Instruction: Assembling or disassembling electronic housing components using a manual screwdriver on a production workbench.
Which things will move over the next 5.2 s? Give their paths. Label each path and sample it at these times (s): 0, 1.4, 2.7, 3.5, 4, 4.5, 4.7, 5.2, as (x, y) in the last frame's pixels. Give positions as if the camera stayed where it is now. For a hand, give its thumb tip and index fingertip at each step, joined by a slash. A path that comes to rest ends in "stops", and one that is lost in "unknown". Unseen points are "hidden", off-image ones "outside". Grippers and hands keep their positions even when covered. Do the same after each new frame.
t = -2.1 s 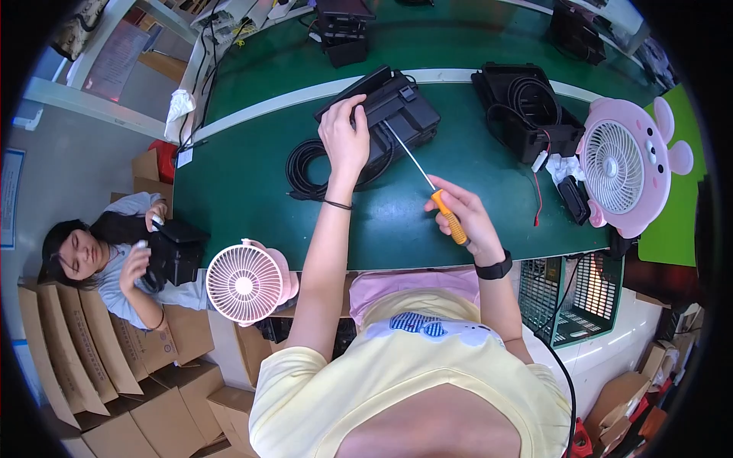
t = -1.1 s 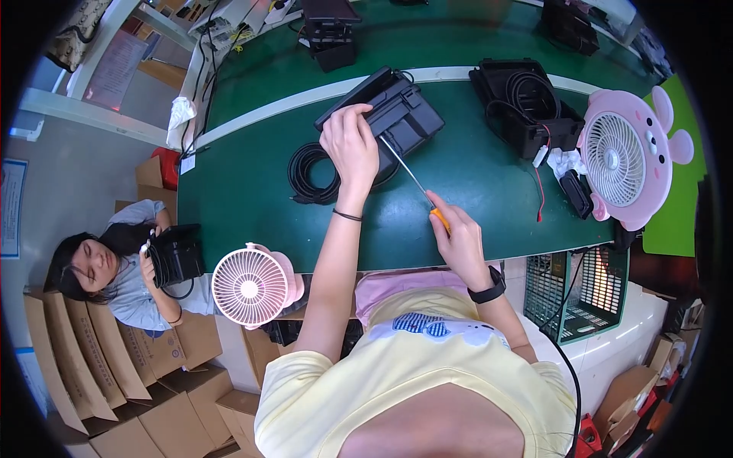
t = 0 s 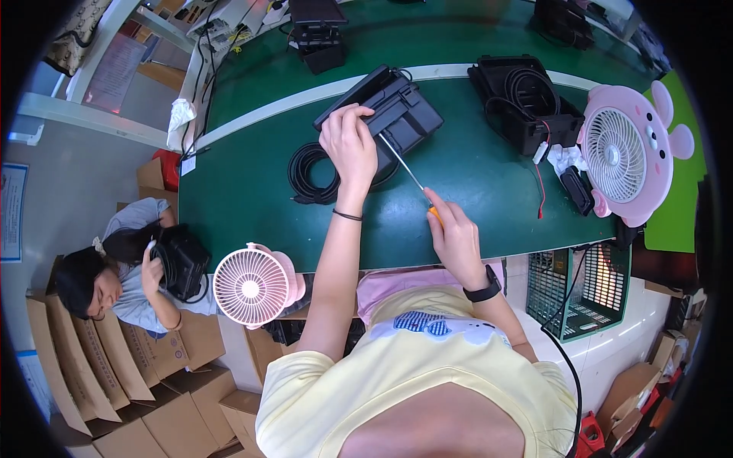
orange-handled screwdriver: (429, 200) (453, 139) (494, 163) (475, 166) (475, 168) (480, 176) (490, 172) (500, 160)
black plastic housing with hinged lid: (385, 116) (323, 144) (206, 205) stops
black plastic housing with hinged lid: (318, 35) (318, 35) (342, 98) (414, 163) (406, 159) (402, 157) (406, 156) (413, 154)
coiled black cable: hidden hidden hidden (403, 177) (396, 166) (336, 159) stops
left hand: (361, 119)/(368, 114) (381, 155)/(390, 137) (421, 153)/(419, 130) (405, 155)/(397, 109) (403, 173)/(394, 135) (316, 178)/(308, 163) (363, 217)/(369, 197) (388, 211)/(374, 199)
right hand: (432, 215)/(430, 190) (432, 144)/(440, 142) (478, 172)/(480, 168) (442, 181)/(461, 170) (443, 178)/(461, 169) (451, 183)/(468, 178) (460, 177)/(478, 174) (468, 166)/(487, 162)

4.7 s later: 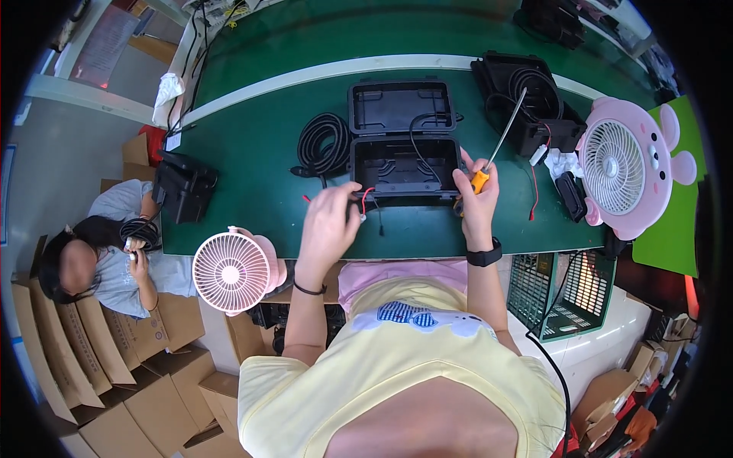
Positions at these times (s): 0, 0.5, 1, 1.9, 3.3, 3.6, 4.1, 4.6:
orange-handled screwdriver: (486, 168) (497, 158) (490, 173) (458, 71) (503, 122) (502, 120) (494, 118) (485, 141)
left hand: (350, 204)/(358, 185) (377, 200)/(363, 188) (403, 164)/(395, 137) (434, 200)/(435, 166) (398, 194)/(407, 171) (417, 199)/(402, 171) (416, 195)/(404, 170) (375, 178)/(355, 171)
right hand: (454, 171)/(473, 169) (463, 161)/(483, 158) (457, 174)/(476, 175) (444, 84)/(454, 76) (462, 130)/(482, 125) (463, 128)/(481, 124) (459, 130)/(479, 129) (449, 144)/(468, 151)

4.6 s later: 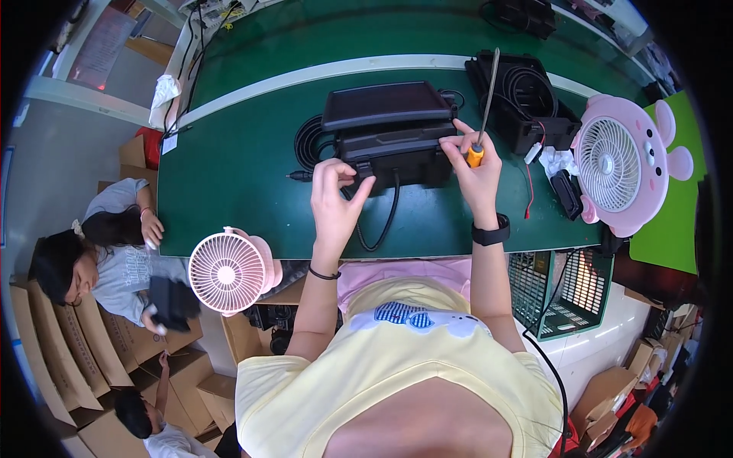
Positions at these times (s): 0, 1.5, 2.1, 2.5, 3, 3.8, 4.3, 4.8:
orange-handled screwdriver: (479, 141) (459, 136) (425, 134) (430, 128) (473, 160) (444, 170) (442, 169) (438, 171)
black plastic housing with hinged lid: (391, 137) (393, 128) (392, 115) (386, 112) (397, 107) (392, 100) stops
left hand: (370, 178)/(350, 172) (366, 128)/(364, 130) (379, 119)/(365, 102) (387, 143)/(366, 113) (413, 107)/(411, 78) (374, 74)/(375, 76) (369, 75)/(376, 76) unknown
right hand: (443, 143)/(462, 151) (436, 137)/(453, 141) (431, 153)/(439, 136) (430, 147)/(441, 129) (456, 162)/(470, 158) (449, 188)/(448, 166) (452, 189)/(446, 165) (444, 192)/(441, 166)

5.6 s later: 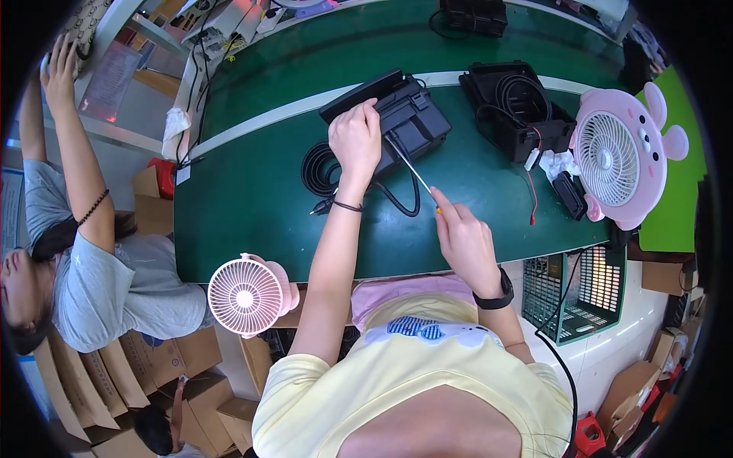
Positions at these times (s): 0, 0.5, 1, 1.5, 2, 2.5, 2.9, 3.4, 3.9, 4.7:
orange-handled screwdriver: (433, 196) (431, 197) (441, 223) (500, 156) (496, 173) (519, 172) (541, 171) (462, 172) (469, 166) (486, 169)
black plastic housing with hinged lid: (389, 123) (390, 121) (390, 131) (409, 171) (398, 177) (288, 139) (225, 148) (227, 153) (235, 145) (235, 145)
coiled black cable: (322, 169) (322, 169) (322, 169) (322, 169) (322, 169) (258, 173) (216, 196) stops
left hand: (368, 105)/(374, 104) (366, 106)/(372, 105) (362, 123)/(366, 115) (405, 187)/(407, 179) (454, 214)/(473, 188) (339, 154)/(338, 128) (268, 140)/(259, 120) (284, 149)/(271, 131) (363, 177)/(355, 158) (407, 104)/(406, 90)
right hand: (441, 217)/(436, 191) (441, 217)/(436, 190) (440, 235)/(438, 209) (474, 159)/(484, 151) (464, 177)/(483, 168) (496, 173)/(508, 168) (525, 173)/(532, 168) (464, 181)/(464, 168) (465, 177)/(468, 164) (474, 177)/(482, 167)

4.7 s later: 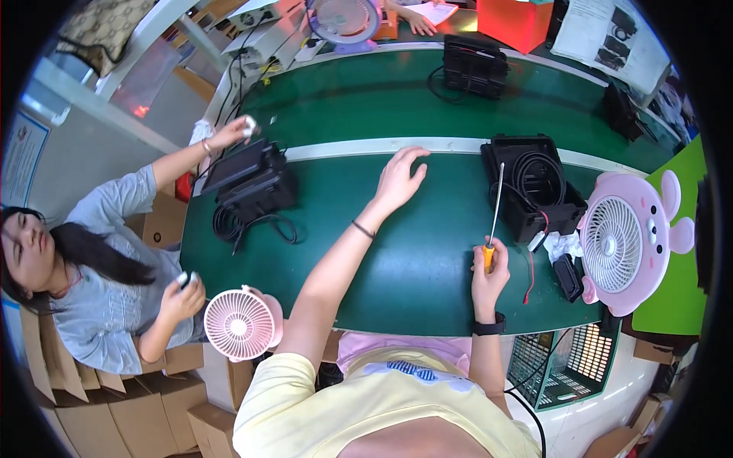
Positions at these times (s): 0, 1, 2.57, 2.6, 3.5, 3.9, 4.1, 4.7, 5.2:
orange-handled screwdriver: (490, 243) (469, 245) (499, 242) (499, 245) (498, 259) (500, 264) (490, 265) (508, 210) (482, 181)
black plastic housing with hinged lid: (474, 68) (479, 80) (406, 252) (416, 242) (420, 245) (411, 257) (408, 258) (400, 266) (406, 259)
left hand: (425, 167)/(427, 153) (457, 114)/(451, 120) (416, 262)/(419, 238) (419, 257)/(421, 229) (364, 291)/(370, 276) (418, 292)/(424, 263) (420, 290)/(419, 263) (407, 280)/(395, 262) (412, 291)/(406, 274)
right hand: (477, 249)/(487, 239) (461, 254)/(471, 243) (474, 256)/(493, 237) (474, 258)/(493, 239) (474, 272)/(492, 252) (475, 274)/(489, 257) (476, 268)/(482, 259) (489, 214)/(494, 205) (461, 191)/(470, 186)

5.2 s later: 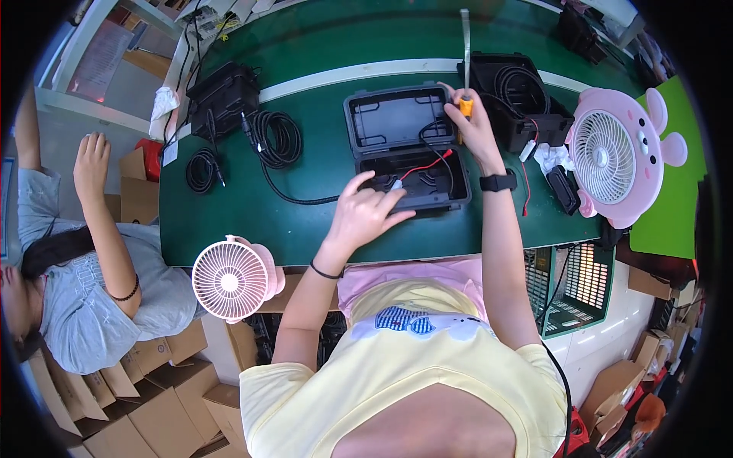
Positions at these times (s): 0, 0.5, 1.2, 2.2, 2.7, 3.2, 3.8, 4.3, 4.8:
orange-handled screwdriver: (466, 94) (497, 123) (478, 141) (454, 110) (472, 135) (475, 151) (475, 178) (473, 169) (465, 165)
black plastic housing with hinged lid: (407, 152) (406, 155) (391, 166) (391, 174) (389, 164) (389, 162) stops
left hand: (409, 211)/(399, 193) (405, 217)/(393, 190) (443, 208)/(439, 174) (445, 222)/(435, 203) (445, 188)/(437, 168) (372, 193)/(350, 179) (371, 188)/(336, 182) (355, 179)/(348, 169) (353, 167)/(321, 147)
right hand: (445, 105)/(454, 100) (461, 127)/(477, 127) (449, 144)/(460, 148) (431, 123)/(444, 121) (446, 138)/(458, 145) (446, 144)/(455, 155) (439, 164)/(453, 169) (440, 157)/(452, 164) (442, 168)/(452, 172)

